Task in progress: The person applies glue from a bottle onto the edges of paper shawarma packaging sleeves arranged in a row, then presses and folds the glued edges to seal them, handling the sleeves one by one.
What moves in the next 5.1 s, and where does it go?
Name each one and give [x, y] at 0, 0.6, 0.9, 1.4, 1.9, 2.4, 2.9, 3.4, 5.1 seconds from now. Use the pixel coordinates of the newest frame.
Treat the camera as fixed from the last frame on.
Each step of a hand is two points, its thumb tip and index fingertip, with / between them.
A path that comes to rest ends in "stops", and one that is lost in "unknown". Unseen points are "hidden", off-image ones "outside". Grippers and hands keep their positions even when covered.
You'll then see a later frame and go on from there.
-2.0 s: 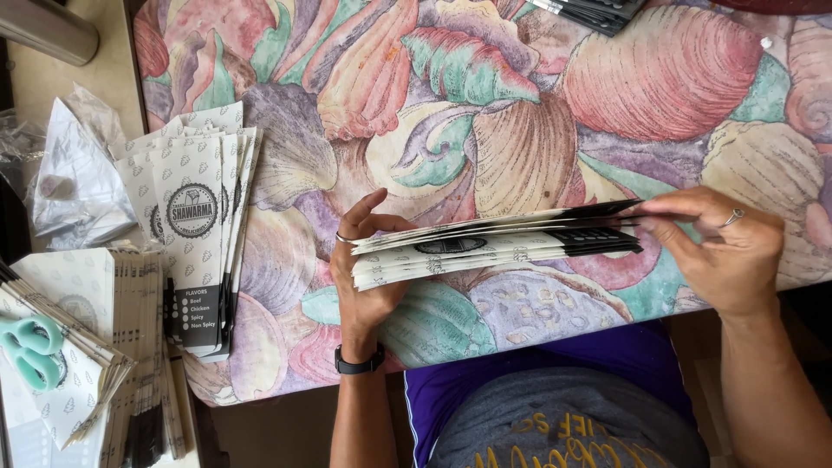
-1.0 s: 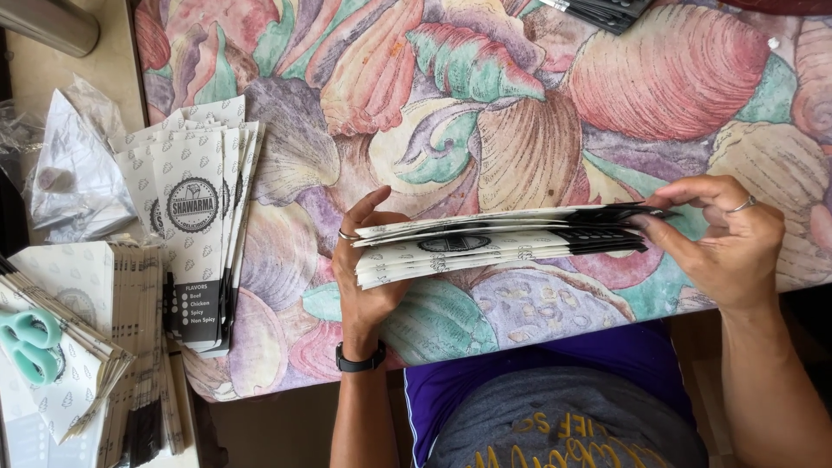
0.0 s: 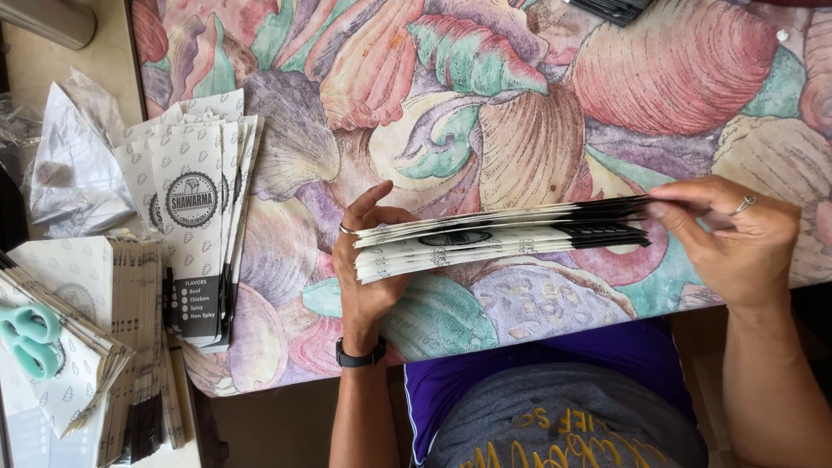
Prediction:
bundle of shawarma sleeves: [502, 237] [504, 234] [507, 240] [527, 264] [439, 438] outside outside [527, 465] hidden
left hand: [416, 240]/[385, 189] [421, 246]/[391, 201] [421, 251]/[382, 203] [425, 283]/[388, 232] outside outside outside/[580, 423] [538, 415]/[523, 412] outside
right hand: [649, 206]/[660, 191] [622, 229]/[629, 204] [608, 239]/[645, 159] [671, 240]/[689, 227] [727, 422]/[722, 397] [648, 457]/[632, 431] [612, 425]/[608, 405] [667, 378]/[649, 359] unknown

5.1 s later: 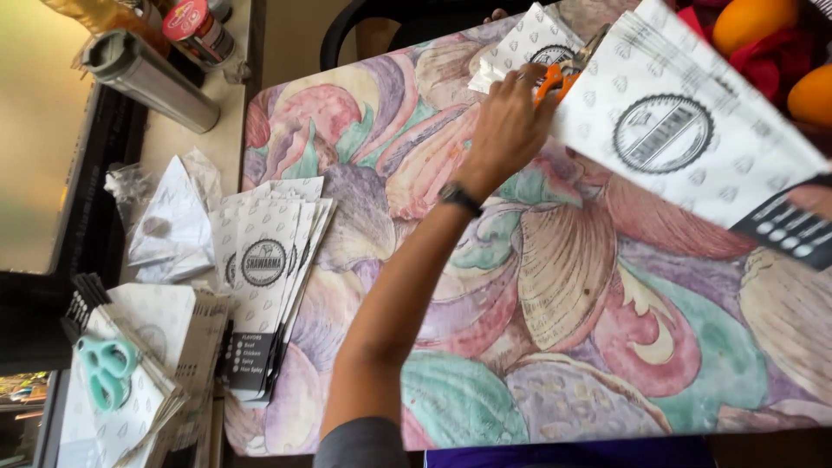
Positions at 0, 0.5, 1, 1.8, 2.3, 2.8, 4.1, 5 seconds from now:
bundle of shawarma sleeves: hidden hidden [647, 39] [568, 91] hidden hidden hidden hidden
orange-handled scissors: [564, 75] [582, 71] [418, 60] [573, 82] hidden hidden hidden hidden
pile of shawarma sleeves: [264, 282] [264, 282] [264, 282] [264, 282] [263, 274] [288, 294] stops
shawarma paper sleeve: hidden hidden hidden hidden hidden [323, 294] [446, 267] [446, 267]
left hand: [550, 98]/[543, 72] [594, 113]/[556, 64] [446, 66]/[410, 71] [605, 117]/[550, 68] [291, 250]/[298, 226] [349, 299]/[287, 278] [573, 435]/[561, 409] [575, 419]/[565, 408]

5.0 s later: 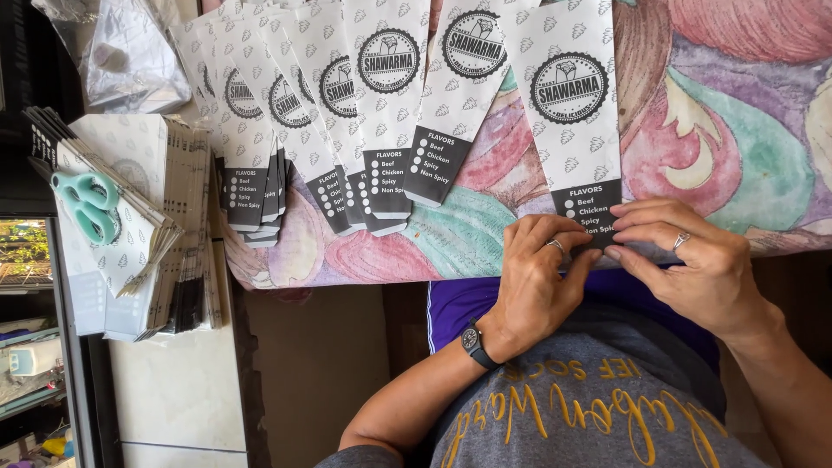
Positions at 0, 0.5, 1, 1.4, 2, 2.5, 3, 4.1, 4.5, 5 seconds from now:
shawarma paper sleeve: [573, 124] [586, 119] outside outside outside outside outside outside outside outside
shawarma paper sleeve: [464, 78] [464, 78] [571, 106] [622, 114] [615, 121] [617, 122] [635, 122] [793, 101] stops
shawarma paper sleeve: [387, 91] [387, 91] [387, 91] [387, 91] [387, 91] [387, 91] [387, 91] [387, 91] [392, 101] [601, 107]
left hand: [599, 250]/[590, 240] [552, 243]/[573, 238] [554, 234]/[597, 192] [623, 258]/[619, 234] [614, 267]/[611, 258] [611, 252]/[609, 242] [627, 254]/[648, 223] [773, 250]/[800, 216] [390, 187]/[417, 117] [599, 203]/[598, 166]
right hand: [611, 247]/[617, 242] [603, 247]/[594, 234] [819, 231]/[810, 217] [787, 230]/[789, 221] [634, 267]/[640, 259] [626, 253]/[640, 243] outside outside outside [614, 254]/[611, 232]

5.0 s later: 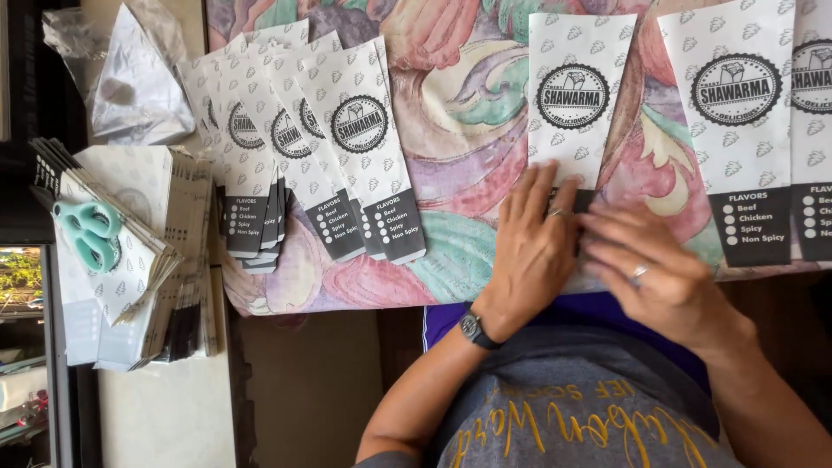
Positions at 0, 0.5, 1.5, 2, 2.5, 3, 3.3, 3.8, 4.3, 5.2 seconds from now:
shawarma paper sleeve: [741, 130] [741, 130] [741, 130] [749, 128] [739, 124] [718, 126] [718, 126] [718, 126] [718, 126] [749, 125]
shawarma paper sleeve: [572, 130] [567, 140] [575, 147] [656, 142] [660, 137] [654, 139] [654, 139] [654, 139] [654, 139] [670, 141]
shawarma paper sleeve: [367, 153] [367, 153] [367, 153] [367, 153] [367, 153] [381, 149] [517, 146] [529, 152] [530, 151] [606, 146]
shawarma paper sleeve: hidden hidden hidden hidden hidden hidden [471, 141] [451, 161] stops
left hand: [575, 217]/[573, 183] [573, 280]/[569, 263] [587, 267]/[612, 247] [663, 267]/[694, 249] [662, 264]/[700, 245] [422, 235]/[426, 189] [550, 236]/[550, 200] [548, 294]/[515, 264] [555, 274]/[551, 271] [583, 273]/[616, 251]
right hand: [590, 264]/[586, 243] [584, 282]/[587, 260] [702, 246]/[698, 233] [739, 252]/[746, 238] [736, 252]/[742, 236] [687, 250]/[696, 228] [567, 285]/[568, 260] [573, 289]/[572, 261] [572, 270]/[576, 266] [676, 264]/[682, 245]

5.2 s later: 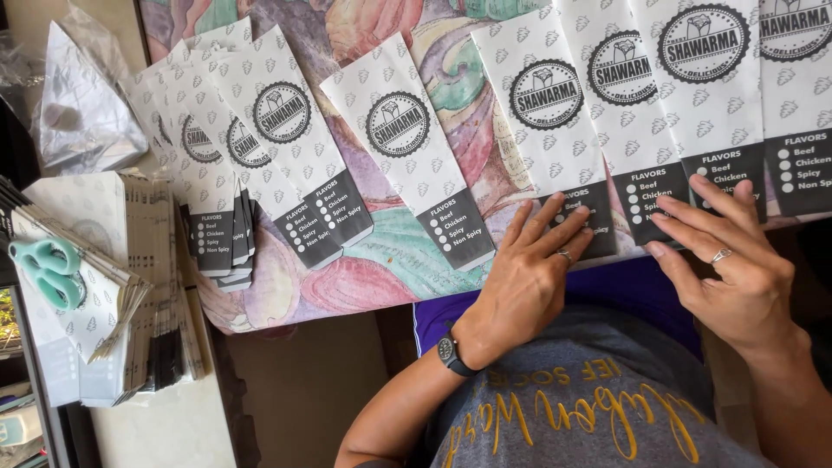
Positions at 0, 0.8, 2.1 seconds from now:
shawarma paper sleeve: [413, 157] [413, 157] [511, 140]
left hand: [560, 257]/[591, 232] [568, 252]/[593, 228] [536, 265]/[536, 242]
right hand: [652, 239]/[656, 220] [660, 235]/[656, 225] [584, 260]/[583, 247]

